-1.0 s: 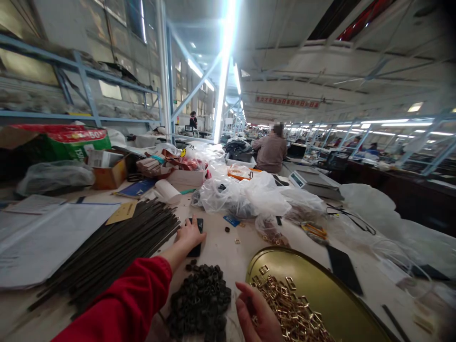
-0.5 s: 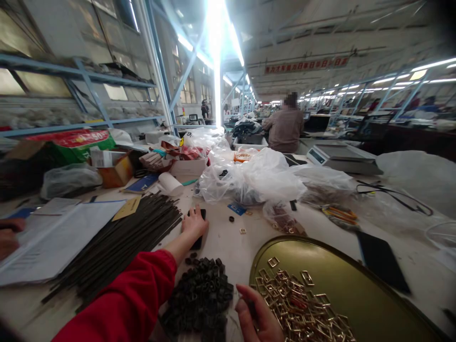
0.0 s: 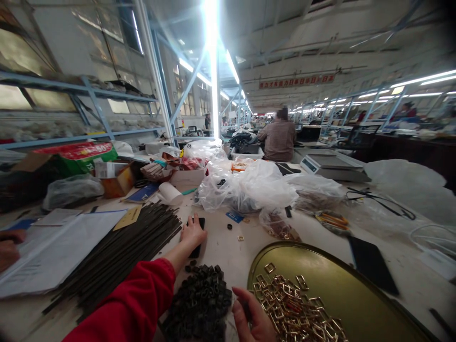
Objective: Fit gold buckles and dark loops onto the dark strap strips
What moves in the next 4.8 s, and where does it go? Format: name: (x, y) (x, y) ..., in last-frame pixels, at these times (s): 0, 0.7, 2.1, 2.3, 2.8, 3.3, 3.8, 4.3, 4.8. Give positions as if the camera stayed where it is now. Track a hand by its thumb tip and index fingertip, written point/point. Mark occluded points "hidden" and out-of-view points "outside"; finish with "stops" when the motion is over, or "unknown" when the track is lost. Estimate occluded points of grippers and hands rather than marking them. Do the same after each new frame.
smartphone with purple screen: (197, 237) (191, 237) outside outside outside outside outside outside outside
left hand: (203, 231)/(195, 215) (198, 248)/(186, 227) outside/(434, 306) outside outside outside outside outside outside

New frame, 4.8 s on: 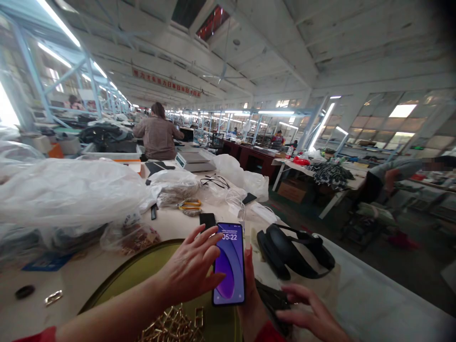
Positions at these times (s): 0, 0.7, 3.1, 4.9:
smartphone with purple screen: (229, 263) (225, 266) hidden outside
left hand: (223, 275)/(219, 262) outside/(182, 338) unknown
right hand: (274, 307)/(254, 285) (259, 335)/(240, 302) unknown

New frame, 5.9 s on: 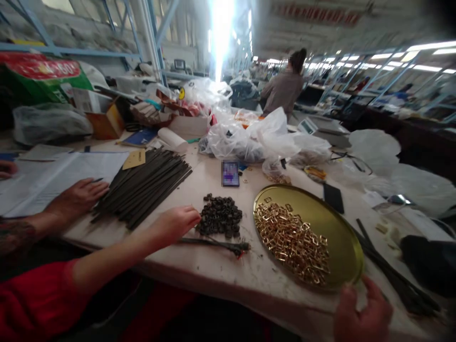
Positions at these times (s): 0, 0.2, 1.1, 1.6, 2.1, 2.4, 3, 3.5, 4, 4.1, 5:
dark slotted strap strip: hidden hidden hidden hidden (190, 229) (205, 300) (202, 263) (191, 276) (196, 295) (199, 297) (212, 271)
small dark loop: hidden hidden hidden hidden hidden hidden hidden (235, 234) (244, 252) (247, 253) (257, 263)
dark strap with gold buckle: (216, 243) (206, 241) (207, 247) stops
dark strap with gold buckle: (209, 242) (203, 248) (202, 259) (200, 258) stops
left hand: (200, 226)/(201, 229) (206, 257)/(213, 250) (174, 201)/(173, 200) unknown
right hand: (346, 285)/(365, 278) (255, 269)/(255, 253) (238, 266)/(243, 245) unknown

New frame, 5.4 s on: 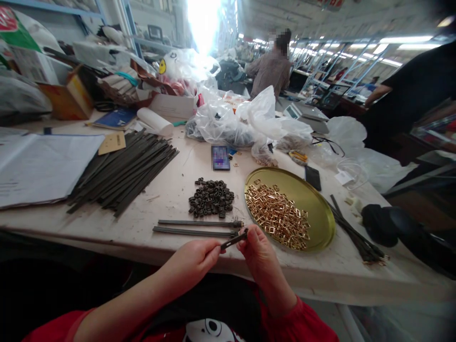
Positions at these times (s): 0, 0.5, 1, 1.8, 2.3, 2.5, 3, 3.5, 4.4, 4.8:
dark slotted strap strip: (216, 250) (217, 239) (218, 245) (210, 234) (215, 239) (215, 237) (220, 238) (216, 248) (216, 224) (215, 219)
small dark loop: (246, 233) (242, 223) (243, 219) (238, 219) (230, 227) (230, 229) (230, 235) (223, 245) hidden hidden
left hand: (222, 249)/(222, 262) (222, 238)/(224, 251) (225, 239)/(228, 252) (217, 233)/(217, 244) (219, 236)/(221, 248) (220, 235)/(224, 243) (226, 236)/(226, 249) (224, 250)/(227, 236) (236, 220)/(230, 227) (235, 213)/(227, 223)
right hand: (251, 229)/(247, 233) (245, 224)/(245, 217) (244, 213)/(244, 204) (239, 218)/(239, 209) (234, 228)/(235, 217) (235, 230)/(234, 218) (234, 232)/(229, 228) (232, 243)/(226, 238) (235, 224)/(233, 216) (236, 218)/(236, 210)

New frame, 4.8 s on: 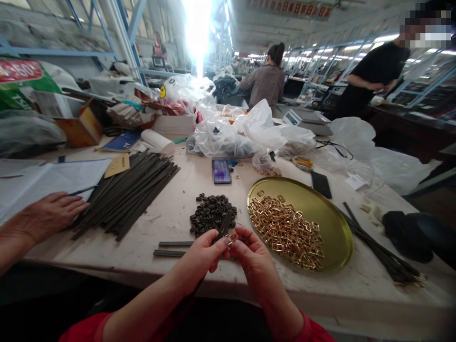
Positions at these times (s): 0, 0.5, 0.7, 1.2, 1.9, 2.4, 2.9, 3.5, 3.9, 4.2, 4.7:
dark slotted strap strip: (213, 244) (217, 255) (220, 260) (217, 265) (219, 255) (217, 256) (217, 261) (213, 249) (206, 265) (202, 276) (190, 280)
gold buckle: (231, 240) (231, 244) (233, 249) (232, 249) (231, 245) (230, 245) (234, 247) (239, 239) (234, 252) (220, 264) (207, 276)
left hand: (234, 237)/(227, 248) (230, 250)/(228, 259) (228, 254)/(229, 262) (230, 258)/(226, 270) (229, 249)/(226, 260) (226, 251)/(222, 263) (226, 256)/(221, 266) (220, 248)/(218, 257) (219, 265)/(218, 278) (219, 276)/(221, 281) (207, 287)/(209, 285)
right hand: (236, 242)/(237, 231) (230, 245)/(230, 237) (233, 248)/(234, 237) (236, 256)/(235, 253) (234, 245)/(233, 245) (232, 248)/(230, 250) (233, 256)/(235, 257) (245, 241)/(244, 243) (236, 254)/(239, 250) (223, 263)/(225, 266) (212, 270)/(214, 269)

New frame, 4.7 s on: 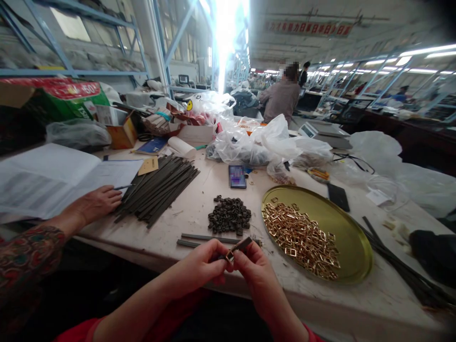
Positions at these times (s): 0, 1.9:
left hand: (231, 264)/(231, 264) (156, 208)/(163, 203)

